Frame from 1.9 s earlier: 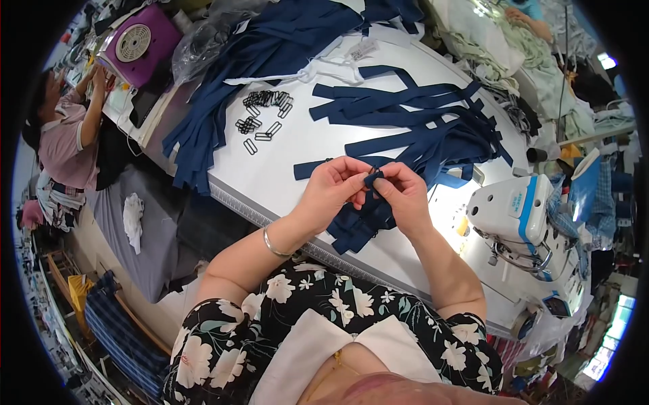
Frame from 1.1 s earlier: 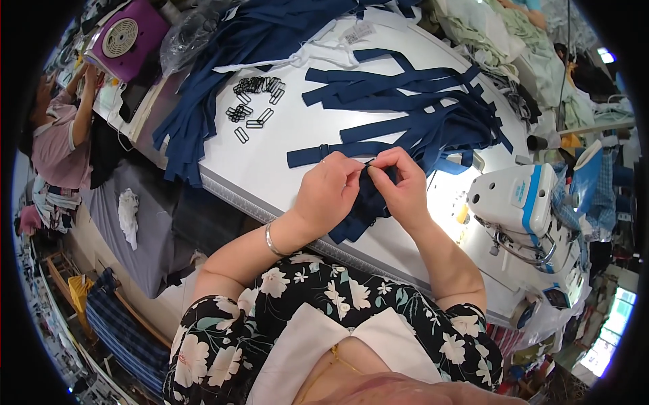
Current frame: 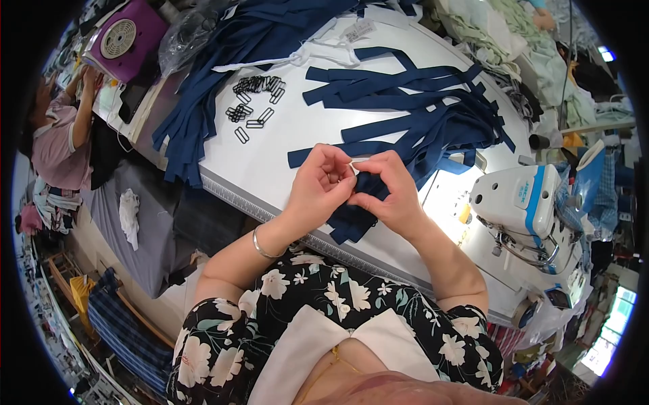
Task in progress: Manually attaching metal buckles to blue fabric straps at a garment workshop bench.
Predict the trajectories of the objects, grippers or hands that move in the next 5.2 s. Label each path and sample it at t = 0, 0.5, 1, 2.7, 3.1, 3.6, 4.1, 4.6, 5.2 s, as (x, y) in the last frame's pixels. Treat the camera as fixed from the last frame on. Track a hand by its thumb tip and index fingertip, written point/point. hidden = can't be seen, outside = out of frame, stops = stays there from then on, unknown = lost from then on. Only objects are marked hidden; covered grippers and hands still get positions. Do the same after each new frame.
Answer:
navy blue fabric strap: (372, 182) (360, 200) (364, 197) hidden hidden hidden hidden hidden hidden
navy blue fabric strap: (401, 124) (401, 124) (399, 122) (403, 150) (413, 148) (410, 144) (413, 143) (402, 156) (392, 177)
black metal slider buckle: hidden hidden hidden hidden hidden hidden (366, 165) (356, 171) (358, 176)
left hand: (353, 181)/(347, 164) (318, 164)/(316, 156) (344, 137)/(344, 133) (272, 125)/(271, 118) (275, 123)/(278, 117) (281, 113)/(291, 102) (363, 161)/(362, 150) (359, 172)/(357, 157) (353, 171)/(349, 159)
right hand: (355, 196)/(359, 169) (354, 211)/(353, 186) (363, 180)/(365, 173) (371, 170)/(373, 162) (376, 170)/(376, 164) (376, 168)/(375, 162) (380, 161)/(379, 158) (366, 181)/(362, 169) (368, 183)/(368, 177)

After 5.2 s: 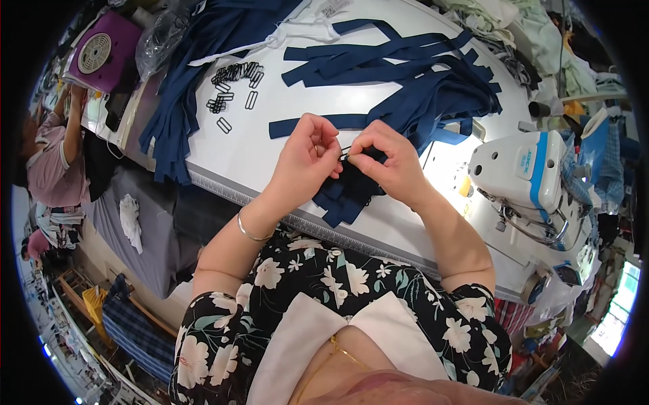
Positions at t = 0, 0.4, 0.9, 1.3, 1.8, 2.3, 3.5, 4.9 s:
navy blue fabric strap: (379, 152) (383, 150) (380, 150) (363, 155) (354, 165) hidden hidden hidden
navy blue fabric strap: hidden hidden hidden hidden (361, 58) (397, 99) (395, 107) (390, 112)
left hand: (339, 149)/(334, 136) (343, 154)/(342, 141) (346, 154)/(338, 137) (340, 155)/(332, 141) (326, 82)/(321, 67) (339, 138)/(342, 133) (281, 111)/(282, 109) (347, 147)/(346, 130)
right hand: (355, 160)/(355, 154) (357, 152)/(361, 147) (353, 155)/(355, 148) (341, 176)/(350, 144) (339, 186)/(343, 157) (356, 147)/(364, 112) (370, 134)/(368, 126) (362, 143)/(370, 141)

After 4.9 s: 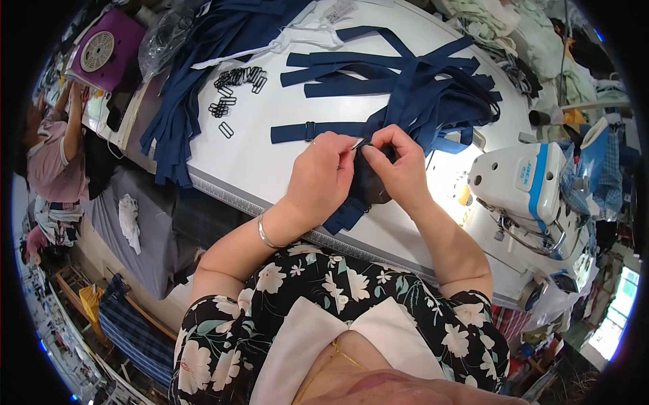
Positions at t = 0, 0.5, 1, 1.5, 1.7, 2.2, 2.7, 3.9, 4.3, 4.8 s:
navy blue fabric strap: (393, 122) (394, 121) (387, 127) (379, 148) (372, 160) (361, 152) hidden hidden hidden hidden
navy blue fabric strap: (360, 87) (360, 87) (360, 87) (360, 87) (360, 87) (362, 87) (375, 74) (355, 90) (352, 88) (347, 87)
left hand: (349, 155)/(349, 140) (351, 162)/(357, 147) (357, 162)/(352, 138) (353, 159)/(344, 134) (349, 159)/(340, 135) (315, 100)/(313, 93) (309, 96)/(315, 87) (264, 89)/(261, 86) (260, 85)/(256, 80) (303, 83)/(307, 91)
right hand: (365, 152)/(373, 151) (362, 153)/(365, 141) (358, 166)/(356, 152) (349, 180)/(349, 149) (350, 172)/(357, 143) (348, 146)/(347, 130) (325, 81)/(322, 78) (323, 94)/(326, 90) (317, 94)/(321, 89) (324, 82)/(322, 81)

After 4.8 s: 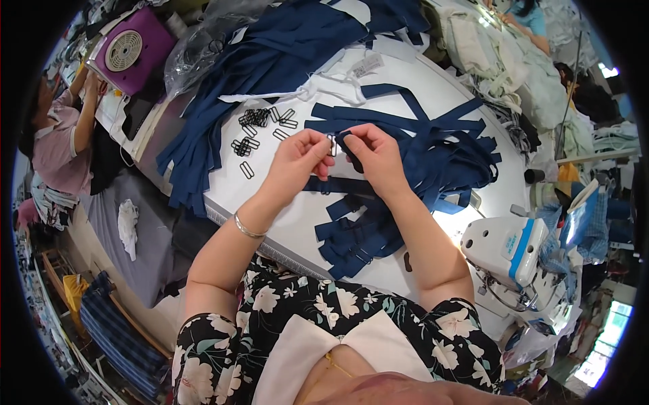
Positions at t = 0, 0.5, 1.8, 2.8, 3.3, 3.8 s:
navy blue fabric strap: (365, 148) (358, 147) (359, 154) (354, 157) (357, 152) (343, 180)
black metal slider buckle: (332, 145) (334, 144) (341, 145) (335, 140) (343, 150) (323, 181)
left hand: (326, 140)/(329, 146) (329, 137)/(333, 145) (333, 152)/(328, 153) (332, 145)/(333, 150) (319, 157)/(316, 157) (310, 135)/(309, 131)
right hand: (345, 140)/(343, 138) (347, 138)/(344, 139) (346, 151)/(351, 150) (332, 163)/(332, 136) (341, 165)/(335, 140) (341, 152)/(344, 150)

